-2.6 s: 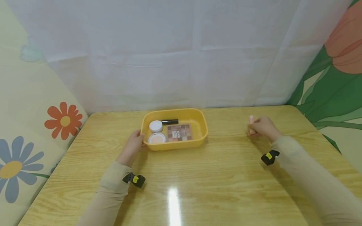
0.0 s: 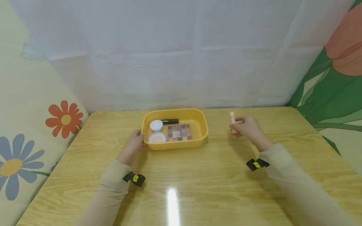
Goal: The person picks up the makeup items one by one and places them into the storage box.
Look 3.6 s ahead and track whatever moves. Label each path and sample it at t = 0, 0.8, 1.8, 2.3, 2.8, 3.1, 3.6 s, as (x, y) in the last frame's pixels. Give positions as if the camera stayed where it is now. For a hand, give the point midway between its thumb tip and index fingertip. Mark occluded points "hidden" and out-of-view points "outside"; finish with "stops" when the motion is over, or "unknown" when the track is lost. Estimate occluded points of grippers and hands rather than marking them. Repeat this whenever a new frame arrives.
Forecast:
small pink lip balm tube: (233, 122) (216, 121) (202, 119) (194, 119) (190, 118) (189, 119) (187, 120)
right hand: (234, 123) (217, 122) (203, 121) (195, 122) (191, 121) stops

